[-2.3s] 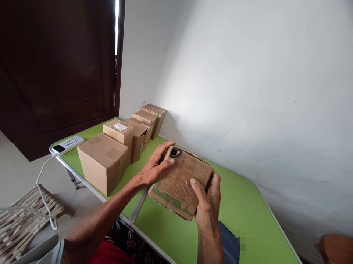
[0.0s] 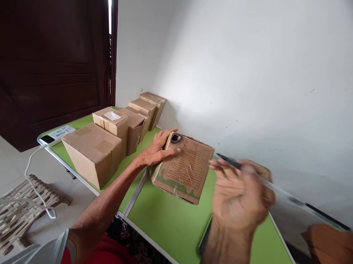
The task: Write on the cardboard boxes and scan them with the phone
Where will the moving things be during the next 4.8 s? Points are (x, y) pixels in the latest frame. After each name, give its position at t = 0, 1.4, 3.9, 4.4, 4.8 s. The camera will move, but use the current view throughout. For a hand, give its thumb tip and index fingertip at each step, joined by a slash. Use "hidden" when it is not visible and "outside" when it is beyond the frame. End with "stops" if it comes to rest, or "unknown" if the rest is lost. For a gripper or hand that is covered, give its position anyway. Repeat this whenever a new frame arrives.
cardboard box with green print: (183, 167) (180, 173) (171, 172) (161, 173) (185, 171)
pen: (276, 189) (242, 163) hidden hidden (183, 214)
smartphone: (205, 238) (205, 238) (201, 186) (179, 177) (191, 199)
left hand: (181, 150)/(180, 132) (185, 161)/(182, 134) (181, 168)/(181, 137) (179, 168)/(184, 139) (183, 162)/(181, 134)
right hand: (243, 164)/(239, 165) (203, 144)/(203, 147) (179, 195)/(182, 182) (166, 190)/(173, 175) unknown

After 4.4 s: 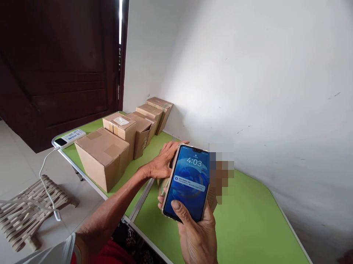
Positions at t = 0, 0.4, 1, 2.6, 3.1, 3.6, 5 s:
cardboard box with green print: (168, 178) (195, 179) (197, 178) (261, 176) (251, 156) (248, 150) (236, 156)
smartphone: (188, 183) (200, 208) (211, 231) (212, 228) stops
left hand: (187, 175)/(192, 144) (191, 168)/(189, 140) (191, 166)/(189, 140) unknown

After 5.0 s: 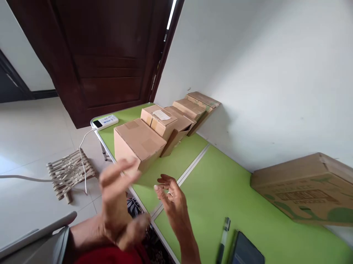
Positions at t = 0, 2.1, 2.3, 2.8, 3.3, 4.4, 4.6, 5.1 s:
plain cardboard box: (138, 147) (217, 190) (212, 196) (218, 206) (222, 213) (223, 218) (217, 209) (214, 217)
pen: (223, 241) (223, 241) (223, 241) (223, 241) (223, 241) (220, 237) (219, 234) outside
left hand: (139, 210)/(133, 169) (174, 165)/(181, 149) (188, 174)/(191, 160) (229, 212)/(221, 157) (220, 206)/(231, 165) (229, 189)/(234, 182) (222, 183)/(226, 175) (224, 202)/(225, 175)
right hand: (157, 185)/(159, 176) (212, 221)/(229, 205) (203, 229)/(238, 206) (187, 221)/(202, 209) (264, 226)/(261, 216) (215, 239)/(212, 241) (217, 239)/(219, 252) (286, 220)/(274, 215)

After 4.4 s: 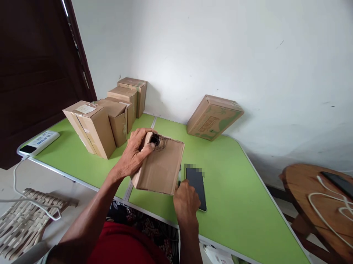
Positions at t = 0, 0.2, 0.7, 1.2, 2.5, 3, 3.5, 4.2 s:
plain cardboard box: (159, 164) (155, 161) (152, 167) (150, 168) (148, 160) (150, 161) (150, 163) (132, 163)
pen: (180, 179) (177, 178) (183, 151) (173, 152) hidden hidden hidden hidden
smartphone: (196, 188) (196, 188) (196, 188) (196, 188) (196, 188) (196, 188) (185, 185) hidden
left hand: (152, 143)/(157, 137) (148, 142)/(151, 135) (153, 153)/(151, 135) (152, 158)/(150, 135) (141, 152)/(141, 135) (144, 154)/(144, 137) (144, 156)/(144, 137) (142, 157)/(142, 137)
right hand: (176, 182)/(175, 186) (176, 182)/(178, 188) (171, 142)/(170, 144) (159, 148)/(159, 147) (169, 174)/(168, 177) (182, 183)/(187, 182) (184, 187)/(191, 192) (139, 189)/(147, 172)

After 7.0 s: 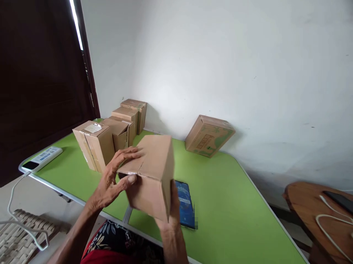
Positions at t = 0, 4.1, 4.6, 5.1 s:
plain cardboard box: (150, 175) (212, 152) stops
taped cardboard box with white label: (94, 145) (149, 184) (140, 191) (140, 212)
left hand: (138, 175)/(142, 158) (130, 186)/(131, 157) (122, 171)/(113, 189) (143, 185)/(119, 198)

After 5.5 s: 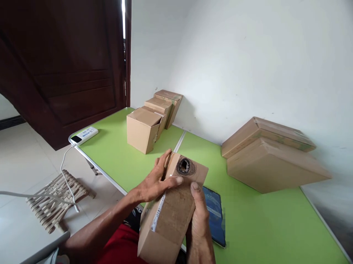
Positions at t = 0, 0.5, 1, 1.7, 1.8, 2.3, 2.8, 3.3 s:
taped cardboard box with white label: (171, 208) (173, 216) (153, 219) (153, 217) (154, 217) (154, 220) (156, 223) (156, 224)
pen: (196, 212) (196, 212) (196, 212) (190, 188) (218, 191) (223, 219) (210, 214) (213, 216)
left hand: (182, 180)/(172, 150) (189, 186)/(180, 152) (172, 175)/(167, 158) (166, 174)/(161, 160) (167, 175)/(162, 161) (169, 190)/(165, 163) (172, 198)/(166, 163) (174, 196)/(168, 163)
right hand: (193, 181)/(182, 167) (192, 174)/(189, 163) unknown

